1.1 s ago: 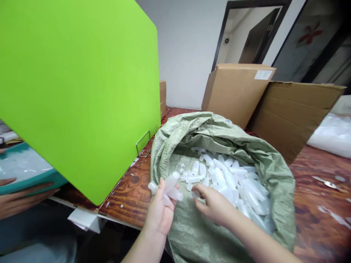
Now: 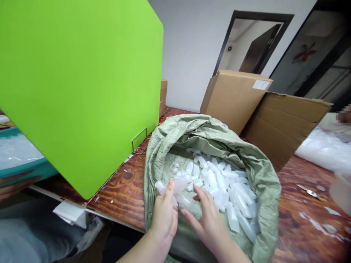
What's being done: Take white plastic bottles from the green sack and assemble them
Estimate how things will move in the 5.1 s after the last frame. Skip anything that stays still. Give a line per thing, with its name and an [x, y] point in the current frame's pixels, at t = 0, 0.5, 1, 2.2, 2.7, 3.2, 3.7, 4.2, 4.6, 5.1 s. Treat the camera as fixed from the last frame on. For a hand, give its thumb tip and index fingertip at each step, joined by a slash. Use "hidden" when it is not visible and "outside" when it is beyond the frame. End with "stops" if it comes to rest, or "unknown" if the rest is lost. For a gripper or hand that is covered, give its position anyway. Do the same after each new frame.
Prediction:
pair of white plastic bottles: [172, 189] [170, 193] [162, 196] hidden hidden hidden hidden hidden hidden hidden
pair of white plastic bottles: hidden hidden hidden [197, 182] [197, 182] [198, 181] [203, 206] [210, 213] [210, 222] [200, 238]
small translucent cap: [186, 202] [183, 209] [172, 214] hidden hidden hidden hidden hidden hidden hidden
small translucent cap: hidden hidden hidden [251, 219] [232, 216] [239, 237] [224, 220] [217, 227] [227, 218] [221, 234]
left hand: [174, 180]/[180, 183] [171, 184]/[176, 188] [164, 186]/[164, 191] unknown
right hand: [187, 206]/[187, 197] [184, 210]/[183, 210] [170, 217]/[174, 228] [255, 226]/[250, 215] [236, 224]/[232, 212] [238, 243]/[233, 226] [225, 230]/[223, 214] [219, 233]/[215, 222] [238, 234]/[228, 223] [217, 229]/[220, 243]

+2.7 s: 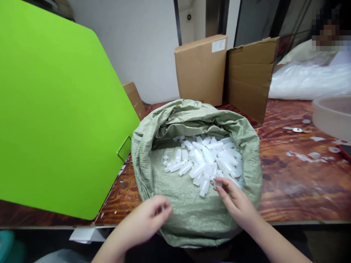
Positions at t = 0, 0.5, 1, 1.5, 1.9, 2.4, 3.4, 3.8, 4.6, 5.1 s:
pair of white plastic bottles: [182, 167] [186, 166] [185, 187] [191, 191] [191, 199] [189, 215] [180, 213] [175, 217] [167, 248] [171, 222]
small translucent cap: [216, 185] [223, 200] [206, 192] [197, 200] [206, 189] [206, 204] [198, 206] [191, 211] [180, 240] [182, 210]
small translucent cap: hidden hidden hidden [175, 184] [175, 184] [175, 184] [175, 184] [175, 184] [183, 189] [175, 227]
left hand: [172, 210]/[173, 213] [189, 173]/[186, 165] [191, 173]/[191, 173] [183, 172]/[187, 180] [197, 181]/[197, 193] [193, 192]/[193, 213] [184, 195]/[184, 208] [180, 199]/[179, 217] [162, 230]/[175, 248] [174, 207]/[178, 219]
right hand: [219, 190]/[216, 181] [223, 205]/[217, 193] [207, 200]/[204, 187] [201, 204]/[195, 197] [217, 199]/[206, 193] [201, 201]/[208, 211] [194, 198]/[198, 218] [184, 210]/[196, 220] [181, 194]/[176, 184] [181, 242]/[169, 239]

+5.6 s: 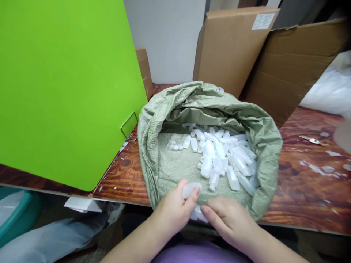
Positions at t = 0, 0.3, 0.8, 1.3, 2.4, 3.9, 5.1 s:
pair of white plastic bottles: [193, 200] [192, 194] [187, 195] [152, 217] hidden hidden hidden
pair of white plastic bottles: hidden hidden hidden hidden hidden [223, 178] [198, 207]
small translucent cap: [203, 214] [203, 205] [194, 205] [156, 230] hidden hidden hidden
small translucent cap: hidden hidden hidden hidden hidden [245, 182] [212, 208]
left hand: [197, 189]/[192, 196] [193, 186]/[189, 190] [189, 189]/[186, 192] [156, 205]/[155, 213] [193, 211]/[194, 206] [217, 182]/[222, 169] [204, 214]/[205, 202]
right hand: [202, 211]/[208, 221] [202, 210]/[202, 212] [195, 210]/[196, 211] [177, 186]/[176, 181] [179, 171]/[178, 170] [249, 188]/[245, 177] [217, 212]/[210, 205]

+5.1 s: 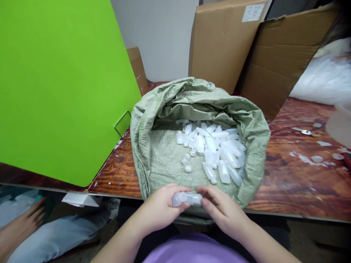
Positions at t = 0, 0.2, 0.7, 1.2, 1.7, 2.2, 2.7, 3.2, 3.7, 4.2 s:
pair of white plastic bottles: [184, 198] [181, 200] [180, 199] [181, 191] [181, 195] [189, 239] [177, 250] [187, 243] [192, 229] [191, 221]
small translucent cap: [197, 199] [196, 201] [189, 198] [189, 189] [194, 215] [203, 257] outside outside [207, 244] [202, 232]
small translucent cap: [188, 168] [188, 168] [188, 168] [189, 170] [185, 195] [184, 222] [182, 232] [195, 224] [196, 217] [190, 212]
left hand: [188, 204]/[191, 193] [188, 206]/[189, 196] [188, 207]/[188, 207] [184, 197]/[183, 197] [176, 203]/[185, 190] [184, 258]/[188, 253] outside [189, 257]/[177, 259] [195, 251]/[182, 241] [191, 243]/[180, 235]
right hand: [200, 202]/[196, 196] [198, 199]/[195, 202] [187, 186]/[197, 203] [189, 171]/[190, 170] [192, 201]/[181, 199] [199, 239]/[182, 233] [204, 249]/[184, 246] [194, 226]/[200, 226] [197, 225]/[188, 207] [191, 216]/[192, 214]

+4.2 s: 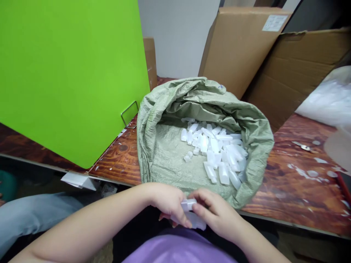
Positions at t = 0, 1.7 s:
right hand: [192, 208]/[191, 207] [241, 176]/[234, 171]

